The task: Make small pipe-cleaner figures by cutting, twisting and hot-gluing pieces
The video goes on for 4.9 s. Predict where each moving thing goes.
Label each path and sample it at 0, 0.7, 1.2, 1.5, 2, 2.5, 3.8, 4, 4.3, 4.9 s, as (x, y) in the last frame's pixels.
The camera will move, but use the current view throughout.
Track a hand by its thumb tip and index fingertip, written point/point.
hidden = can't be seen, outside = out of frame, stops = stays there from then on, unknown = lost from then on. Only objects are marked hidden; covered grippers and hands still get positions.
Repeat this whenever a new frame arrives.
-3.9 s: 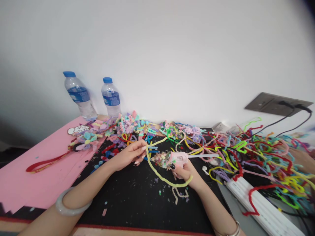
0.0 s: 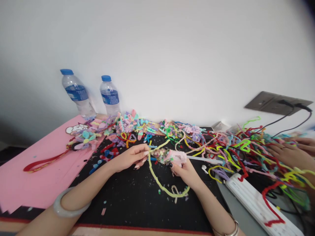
pale yellow pipe cleaner: (154, 176) (155, 174) (154, 173) (152, 169) (146, 160) (157, 152) (170, 164) (170, 164) (170, 163) (171, 162)
pink hot glue gun: (176, 157) (178, 156) (183, 153) (184, 149) (169, 151) stops
left hand: (149, 153)/(147, 157) (149, 151)/(147, 156) (148, 149)/(146, 154) (144, 146)/(143, 150) (139, 140)/(138, 142) (143, 140)/(143, 144) (155, 163)/(160, 152) (156, 164)/(159, 154) (156, 162)/(159, 154) (156, 165)/(159, 162)
right hand: (170, 164)/(167, 159) (171, 162)/(168, 158) (175, 158)/(174, 156) (180, 154)/(179, 149) (182, 157)/(178, 144) (166, 166)/(164, 162) (175, 157)/(177, 172) (176, 157)/(176, 172) stops

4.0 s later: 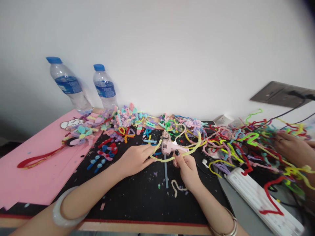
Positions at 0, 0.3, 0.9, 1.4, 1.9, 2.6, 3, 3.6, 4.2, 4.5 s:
pale yellow pipe cleaner: (170, 159) (171, 158) (172, 157) (173, 153) (171, 154) (174, 152) (174, 154) (179, 152) (173, 159) (174, 159)
left hand: (155, 159)/(159, 149) (155, 158)/(159, 149) (156, 161)/(159, 157) (155, 158)/(160, 142) (152, 152)/(158, 148) (154, 156)/(159, 155) (154, 155)/(159, 154) (151, 149)/(155, 139) (153, 157)/(158, 155) (154, 160)/(157, 157)
right hand: (177, 152)/(176, 167) (176, 151)/(175, 167) (178, 150)/(176, 165) (180, 148)/(179, 162) (176, 149)/(179, 162) (178, 147)/(180, 161) (176, 149)/(171, 150) (178, 148)/(179, 151) (171, 154)/(175, 156) (171, 154)/(175, 157)

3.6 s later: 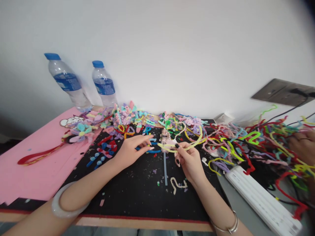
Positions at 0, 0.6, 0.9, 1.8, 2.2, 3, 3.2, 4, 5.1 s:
pale yellow pipe cleaner: (178, 150) (172, 156) (173, 157) (176, 153) stops
left hand: (151, 146)/(154, 137) (152, 155)/(157, 152) (153, 157)/(157, 155) (151, 152)/(155, 152) (151, 151)/(154, 151) (156, 156)/(158, 158) (156, 156)/(157, 158) (157, 155)/(149, 160) (155, 153)/(159, 152)
right hand: (177, 146)/(178, 148) (170, 151)/(174, 154) (170, 152)/(175, 155) (173, 151)/(174, 152) (173, 154)/(174, 155) (168, 157)/(167, 152) (169, 155)/(168, 156) (168, 153)/(169, 160) (167, 154)/(166, 156)

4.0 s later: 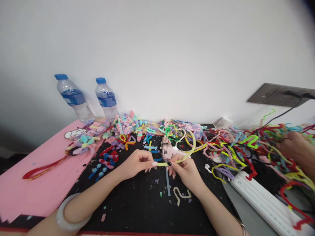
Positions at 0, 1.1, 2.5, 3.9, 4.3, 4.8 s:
pale yellow pipe cleaner: (178, 161) (179, 162) (179, 162) (175, 151) (165, 136) (154, 124)
pink hot glue gun: (169, 151) (169, 151) (169, 151) (169, 151) (170, 152) (188, 143)
left hand: (158, 164)/(150, 170) (155, 162)/(160, 160) (160, 164)/(162, 177) (151, 156)/(153, 159) (146, 148)/(146, 148) (144, 145)/(144, 144)
right hand: (169, 161)/(171, 168) (168, 162)/(168, 164) (169, 163)/(168, 169) (169, 167)/(164, 166) (179, 160)/(177, 147) (182, 151)/(181, 147)

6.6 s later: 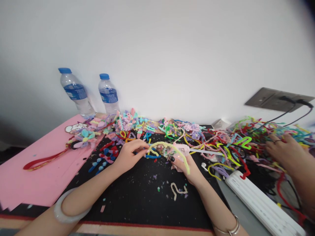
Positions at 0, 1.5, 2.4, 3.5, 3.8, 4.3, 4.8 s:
pale yellow pipe cleaner: (168, 145) (168, 134) (172, 145) (178, 166) (178, 167) (177, 166) (180, 164)
pink hot glue gun: (180, 150) (180, 150) (168, 150) stops
left hand: (147, 149)/(149, 150) (148, 150)/(149, 152) (149, 151)/(151, 153) (155, 163)/(159, 165) stops
right hand: (172, 158)/(170, 154) (173, 156)/(172, 156) (177, 156)/(174, 144) (166, 164)/(162, 162) (165, 163)/(162, 162) (164, 164)/(161, 162) (169, 160)/(166, 162)

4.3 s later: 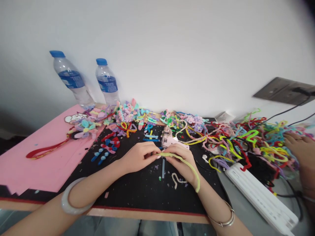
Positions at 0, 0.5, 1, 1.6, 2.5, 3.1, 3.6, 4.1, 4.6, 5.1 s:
pale yellow pipe cleaner: (180, 158) (182, 156) (184, 156) (184, 157) (184, 156) (184, 156) (183, 155) (180, 160) (184, 155) (185, 152)
right hand: (166, 156)/(163, 154) (171, 151)/(168, 154) (172, 151)/(169, 154) unknown

